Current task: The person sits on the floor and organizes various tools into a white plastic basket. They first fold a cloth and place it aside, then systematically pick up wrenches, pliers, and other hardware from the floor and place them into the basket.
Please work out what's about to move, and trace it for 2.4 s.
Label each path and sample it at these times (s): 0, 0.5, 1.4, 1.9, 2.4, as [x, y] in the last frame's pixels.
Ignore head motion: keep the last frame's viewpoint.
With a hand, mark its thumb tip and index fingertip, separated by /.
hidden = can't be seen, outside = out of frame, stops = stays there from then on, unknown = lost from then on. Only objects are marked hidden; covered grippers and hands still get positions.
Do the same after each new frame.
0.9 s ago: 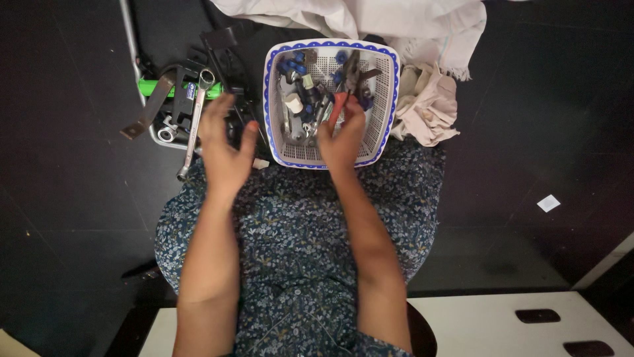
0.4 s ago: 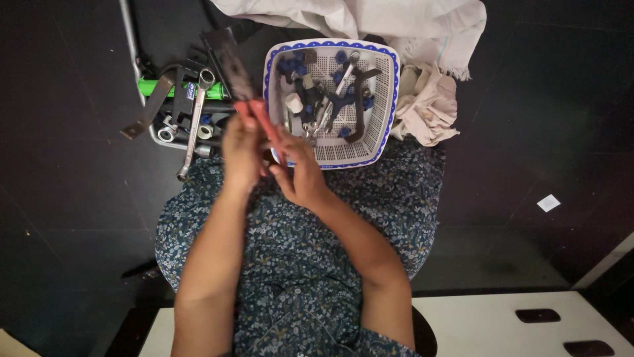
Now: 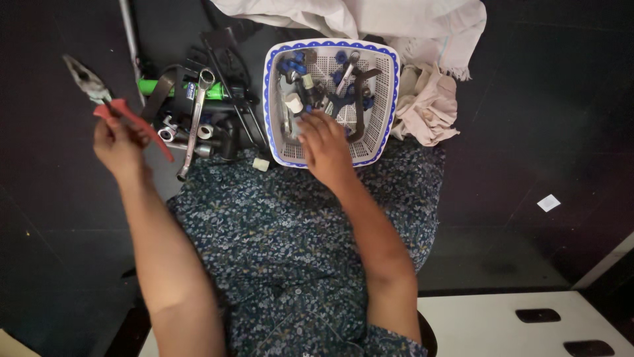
red-handled pliers: [111, 104] [56, 116] [116, 125] stops
left hand: [111, 115]/[120, 107] [60, 134]/[73, 132] [116, 136]/[122, 136] [159, 126]/[151, 122] [200, 123]/[162, 104]

